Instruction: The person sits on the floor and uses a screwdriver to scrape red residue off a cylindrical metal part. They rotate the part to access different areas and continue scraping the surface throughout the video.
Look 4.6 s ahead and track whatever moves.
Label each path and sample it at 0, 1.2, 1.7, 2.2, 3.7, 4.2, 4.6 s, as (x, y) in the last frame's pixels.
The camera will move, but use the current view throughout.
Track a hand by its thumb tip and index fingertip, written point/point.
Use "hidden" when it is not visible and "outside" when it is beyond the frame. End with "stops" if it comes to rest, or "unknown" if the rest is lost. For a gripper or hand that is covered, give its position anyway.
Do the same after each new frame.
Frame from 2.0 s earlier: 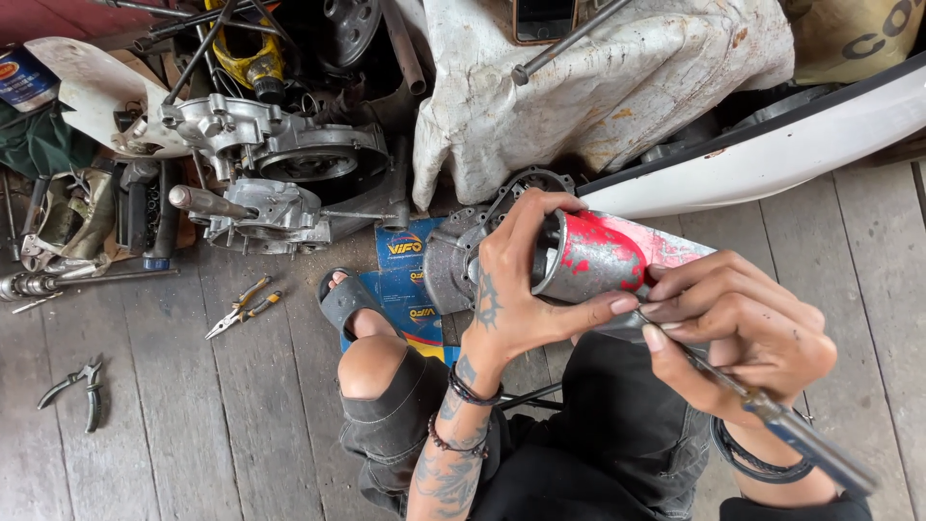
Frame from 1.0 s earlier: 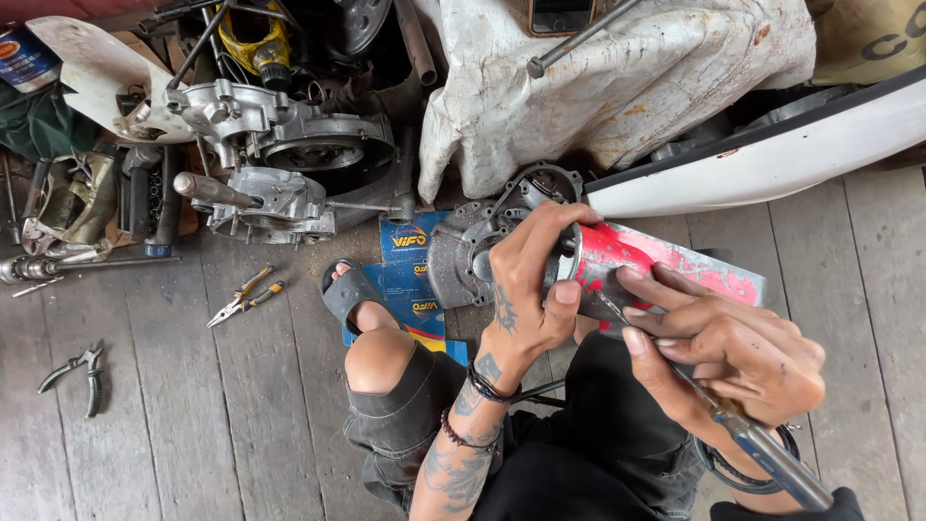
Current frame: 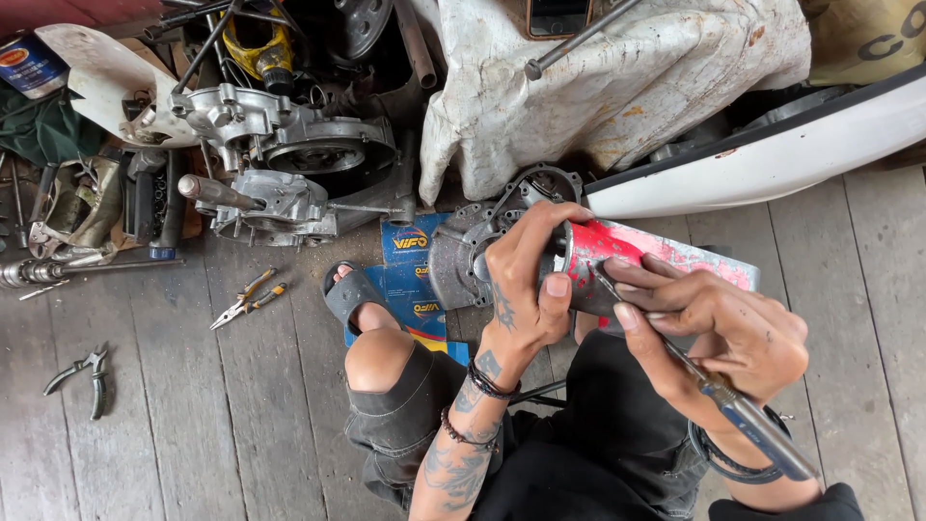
screwdriver with clear blue handle: (709, 381) (708, 389) (704, 389) (689, 398) (689, 399) (700, 394) (701, 391)
left hand: (556, 278)/(586, 218) (540, 298)/(586, 219) (542, 304)/(587, 220) (544, 313)/(590, 221) (538, 325)/(583, 227) (539, 331)/(583, 229) (544, 341)/(585, 232)
right hand: (621, 295)/(678, 353) (608, 316)/(664, 357) (608, 316)/(666, 362) (607, 299)/(658, 366) (600, 309)/(652, 365) (607, 312)/(665, 369) (608, 315)/(667, 367)

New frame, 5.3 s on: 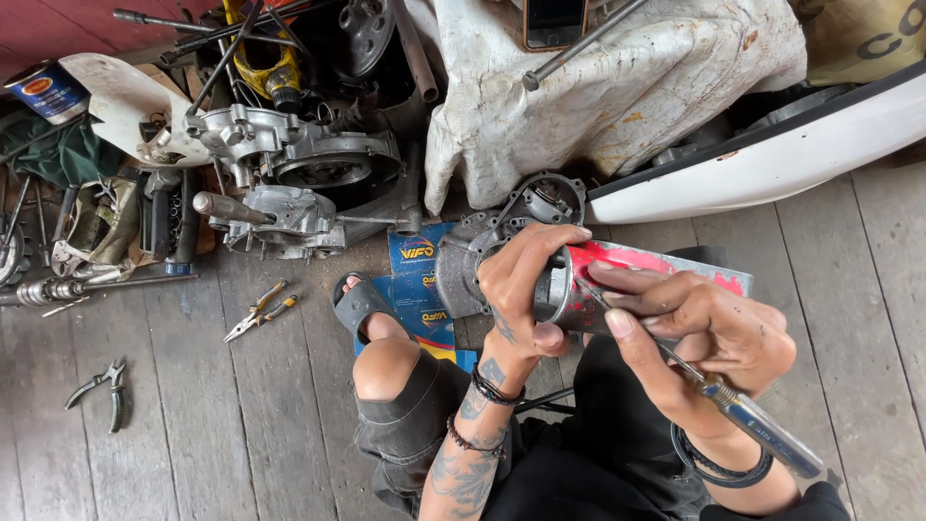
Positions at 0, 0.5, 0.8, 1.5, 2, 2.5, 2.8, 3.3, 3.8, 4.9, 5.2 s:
red and grey cylindrical metal part: (647, 287) (649, 287) (648, 286) (645, 281) (648, 279) (645, 275) (650, 273) (653, 269) (651, 255) (722, 252) (714, 253)
screwdriver with clear blue handle: (702, 381) (711, 383) (708, 377) (678, 396) (681, 390) (768, 381) (861, 367) (779, 311) (789, 298) (850, 302) (839, 308)
left hand: (543, 345)/(583, 239) (539, 346)/(586, 239) (536, 343)/(583, 239) (528, 337)/(585, 230) (532, 337)/(587, 230) (579, 314)/(589, 220) (636, 278)/(590, 194) (542, 194)/(578, 179) (494, 207)/(489, 208) (645, 244)/(654, 206) (639, 244)/(618, 247)
right hand: (616, 308)/(670, 357) (617, 311)/(667, 351) (622, 309)/(672, 347) (599, 328)/(646, 369) (602, 316)/(650, 364) (683, 308)/(726, 328) (894, 321)/(764, 249) (776, 249)/(708, 264) (795, 241)/(720, 241) (873, 243)/(788, 267) (868, 250)/(777, 271)

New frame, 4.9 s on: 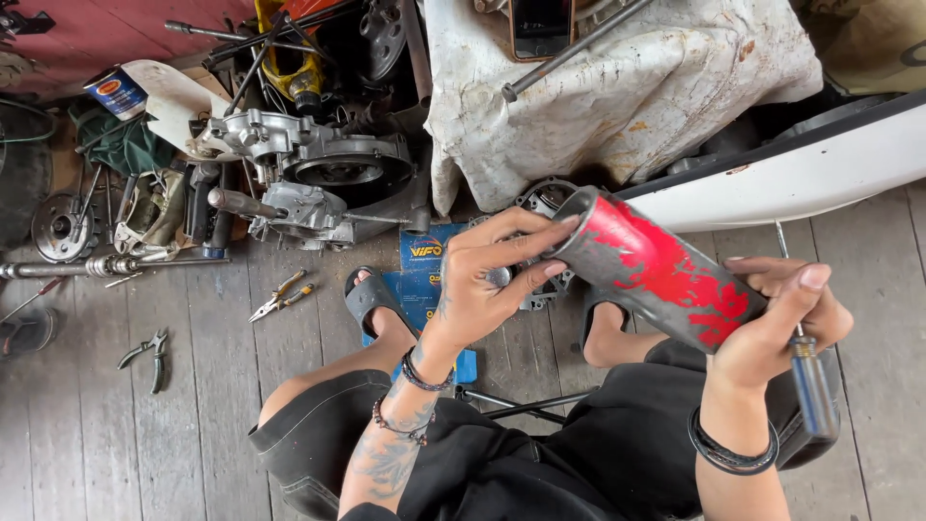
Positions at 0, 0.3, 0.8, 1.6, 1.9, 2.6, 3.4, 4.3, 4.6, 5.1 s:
red and grey cylindrical metal part: (655, 272) (647, 272) (640, 268) (665, 296) (653, 282) (621, 276) (506, 318) (498, 285) stops
screwdriver with clear blue handle: (799, 333) (783, 338) (772, 343) (837, 360) (802, 345) (769, 340) (593, 460) (588, 408) stops
left hand: (563, 260)/(571, 223) (560, 259)/(541, 260) (607, 269)/(535, 267) (495, 219)/(498, 198) (606, 292)/(567, 239) (577, 281)/(544, 177) (433, 281)/(495, 245) (437, 271)/(496, 229) (429, 273)/(489, 231) (429, 276)/(489, 231)
right hand: (820, 272)/(747, 291) (809, 279)/(732, 294) (799, 292)/(719, 294) (862, 311)/(830, 322) (827, 287)/(750, 322) (788, 277)/(710, 283) (528, 358)/(534, 348) (516, 326)/(551, 354) stops

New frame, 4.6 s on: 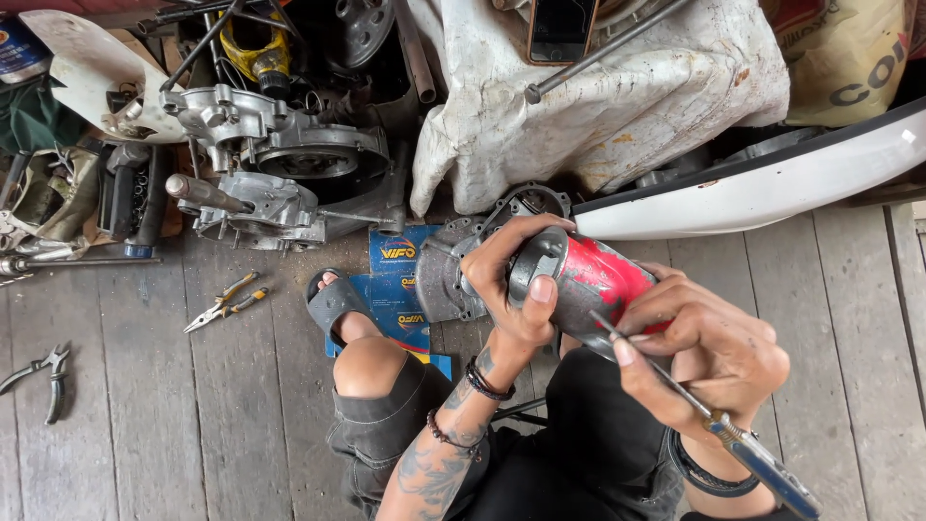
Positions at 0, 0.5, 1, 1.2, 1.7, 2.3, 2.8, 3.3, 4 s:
left hand: (547, 278)/(569, 233) (545, 281)/(569, 234) (538, 284)/(568, 236) (533, 284)/(567, 234) (533, 289)/(568, 236) (537, 299)/(568, 242) stops

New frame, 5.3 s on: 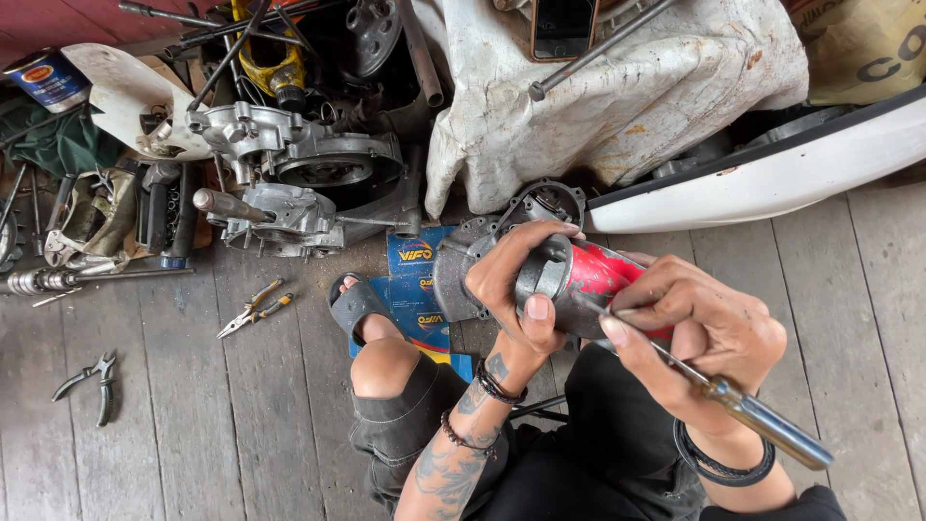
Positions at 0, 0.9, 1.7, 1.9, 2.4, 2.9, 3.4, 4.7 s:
red and grey cylindrical metal part: (598, 294) (596, 292) (599, 282) (598, 281) (614, 269) (616, 280) (608, 310) (590, 286)
screwdriver with clear blue handle: (703, 382) (714, 395) (733, 390) (737, 388) (751, 361) (730, 385) (673, 420) (699, 366)
left hand: (538, 294)/(572, 236) (535, 293)/(572, 236) (537, 284)/(572, 229) (533, 282)/(574, 226) (611, 261)/(574, 187) (549, 261)/(578, 203) (542, 274)/(586, 247) (527, 238)/(556, 218)
right hand: (606, 313)/(635, 338) (614, 321)/(661, 350) (626, 324)/(671, 345) (628, 321)/(680, 345) (661, 288)/(691, 309) (641, 312)/(669, 326) (603, 342)/(631, 357) (613, 298)/(648, 328)

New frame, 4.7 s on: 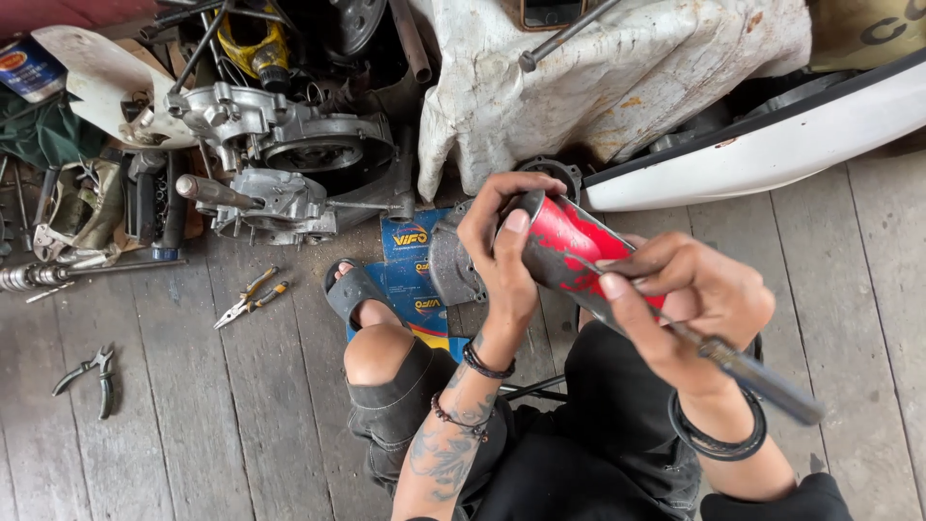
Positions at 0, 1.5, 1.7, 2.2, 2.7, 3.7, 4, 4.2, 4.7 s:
screwdriver with clear blue handle: (699, 340) (665, 344) (663, 340) (667, 343) (663, 340) (683, 324) (680, 323) (675, 329) (670, 329)
left hand: (519, 211)/(549, 191) (528, 179)/(530, 178) (528, 177)/(528, 176) (524, 180)/(523, 179) (525, 177)/(526, 178) (528, 173)/(528, 174) (523, 178)/(524, 178) stops
right hand: (610, 272)/(646, 303) (596, 272)/(621, 298) (592, 268)/(616, 291) (591, 273)/(620, 300) (588, 268)/(615, 292) (595, 269)/(623, 287) (592, 265)/(620, 286) (590, 268)/(619, 289) (585, 269)/(614, 290)

